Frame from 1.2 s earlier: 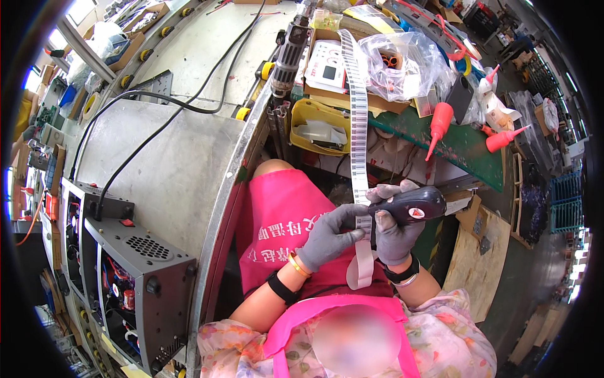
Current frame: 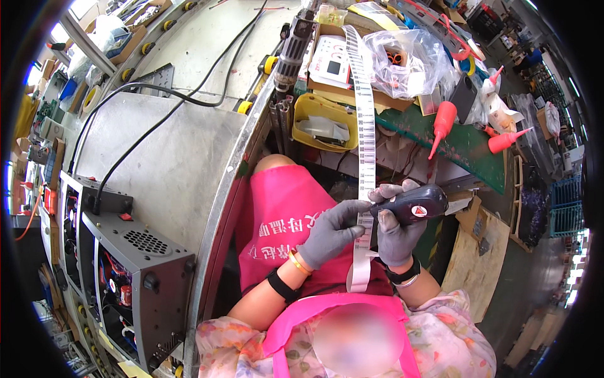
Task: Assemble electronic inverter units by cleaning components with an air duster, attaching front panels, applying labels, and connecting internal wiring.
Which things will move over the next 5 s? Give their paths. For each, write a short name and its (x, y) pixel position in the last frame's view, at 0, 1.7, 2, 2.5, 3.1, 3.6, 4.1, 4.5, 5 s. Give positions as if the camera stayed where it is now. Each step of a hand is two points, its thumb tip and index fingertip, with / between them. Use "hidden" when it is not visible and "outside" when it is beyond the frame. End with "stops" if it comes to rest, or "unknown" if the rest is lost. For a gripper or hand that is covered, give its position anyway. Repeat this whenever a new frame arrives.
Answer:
long white barcode label strip: (367, 151) (367, 153) (358, 152) (350, 150) (351, 151) (360, 147) (363, 144) (367, 137) (357, 147)
black handheld barcode scanner: (413, 205) (403, 205) (411, 178) (376, 186) (368, 197) (387, 180) (461, 176) (469, 150) (471, 141)
left hand: (363, 230)/(368, 204) (360, 232)/(366, 204) (361, 228)/(363, 199) (361, 223)/(356, 193) (353, 202)/(346, 188) (369, 233)/(358, 186) (359, 229)/(362, 203) stops
right hand: (383, 215)/(406, 181) (369, 213)/(394, 181) (392, 190)/(423, 163) (360, 212)/(363, 204) (352, 215)/(358, 208) (374, 191)/(371, 192) (454, 175)/(461, 160) (465, 144)/(477, 136) (471, 140)/(483, 134)

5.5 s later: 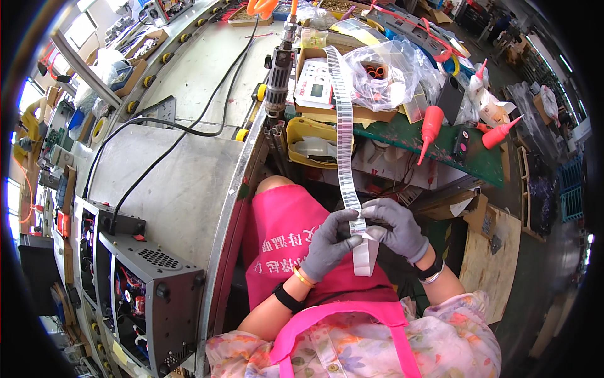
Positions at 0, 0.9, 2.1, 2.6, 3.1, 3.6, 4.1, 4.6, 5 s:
long white barcode label strip: (344, 163) (335, 148) (347, 164) (350, 144) (338, 135) stops
gray inverter unit with power cord: (149, 298) (149, 298) (149, 298) (149, 298) (149, 298) (142, 293) (177, 319) stops
small white barcode sticker: hidden hidden hidden hidden hidden (159, 225) (170, 251) (158, 262) (159, 265)
small white barcode sticker: hidden hidden hidden hidden hidden (164, 199) (168, 239) hidden hidden
left hand: (359, 239)/(357, 217) (351, 239)/(346, 220) (358, 239)/(357, 217) (365, 234)/(362, 207) (260, 324)/(241, 296) (181, 334)/(162, 346) (220, 374)/outside (211, 374)/(190, 376) (211, 374)/(191, 374)
right hand: (367, 231)/(368, 213) (360, 240)/(357, 232) (364, 228)/(366, 206) (371, 226)/(371, 218) (251, 223)/(235, 180) (204, 252)/(180, 209) (181, 251)/(180, 252) (162, 259)/(165, 263) (161, 261)/(164, 265)

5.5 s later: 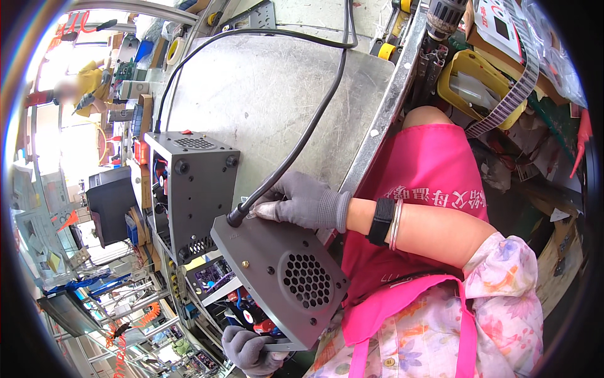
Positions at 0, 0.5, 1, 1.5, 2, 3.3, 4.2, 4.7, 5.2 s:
gray inverter unit with power cord: (190, 190) (190, 190) (196, 187) (208, 194) (209, 200) (202, 190) (198, 182) (194, 198) (152, 312)
small white barcode sticker: hidden hidden (249, 118) (205, 134) (203, 146) (201, 149) (201, 147) hidden hidden
left hand: (293, 349)/(267, 338) (199, 320)/(177, 288) (197, 220)/(179, 220) (230, 262)/(197, 258) (233, 271)/(204, 258) (233, 270)/(208, 254) (233, 266)/(202, 254) (223, 236)/(200, 233) (280, 349)/(254, 320)
right hand: (256, 212)/(262, 209) (288, 163)/(272, 135) (263, 156)/(253, 121) (202, 125)/(201, 116) (202, 139)/(199, 133) (198, 142)/(196, 136) (217, 132)/(222, 121) (267, 150)/(263, 145) (369, 203)/(359, 183)

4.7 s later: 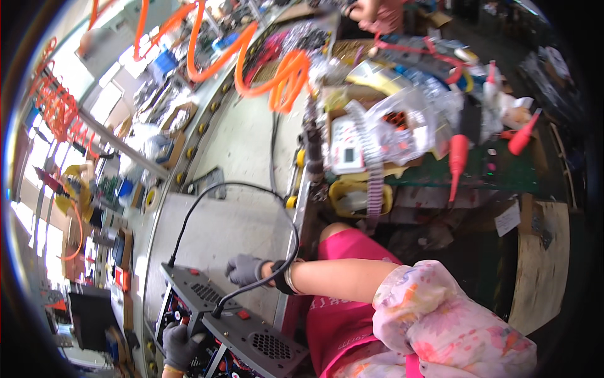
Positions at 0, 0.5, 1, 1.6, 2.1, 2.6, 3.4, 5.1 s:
gray inverter unit with power cord: (189, 302) (175, 295) stops
yellow sheet of silver labels: (387, 83) (387, 83) (387, 83) (387, 83) (401, 88) (424, 81) (311, 286) (336, 344)
left hand: (208, 338)/(188, 339) outside outside outside/(234, 373) (258, 372)/(226, 364) (256, 374)/(229, 373) (322, 316)/(323, 305) (325, 355)/(319, 339)
right hand: (231, 278)/(228, 276) (306, 299)/(296, 289) (380, 223)/(375, 216) (442, 105)/(444, 98) (426, 125)/(431, 122) (437, 109)/(437, 102) (344, 341)/(330, 328) (348, 285)/(346, 282)

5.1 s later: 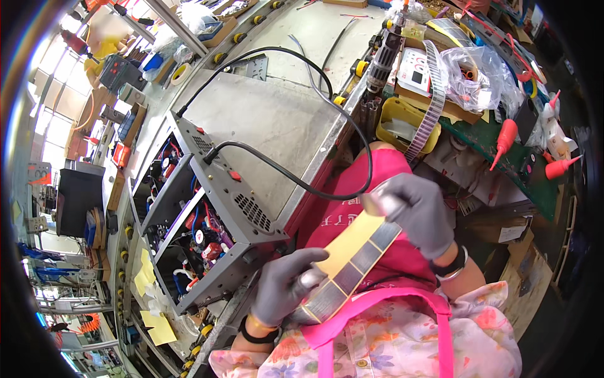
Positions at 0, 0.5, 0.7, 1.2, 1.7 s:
yellow sheet of silver labels: (347, 265) (335, 289) (308, 292) (275, 300) (275, 291)
silver rectangular label: (375, 203) (318, 266) (284, 235) (234, 186) (226, 189)
left hand: (326, 276)/(322, 255) (305, 302)/(313, 268) (258, 310)/(270, 279) (195, 311)/(201, 287) (205, 302)/(207, 291)
right hand: (382, 198)/(379, 196) (316, 250)/(308, 249) (289, 217)/(288, 221) (242, 178)/(241, 186) (234, 179)/(233, 186)

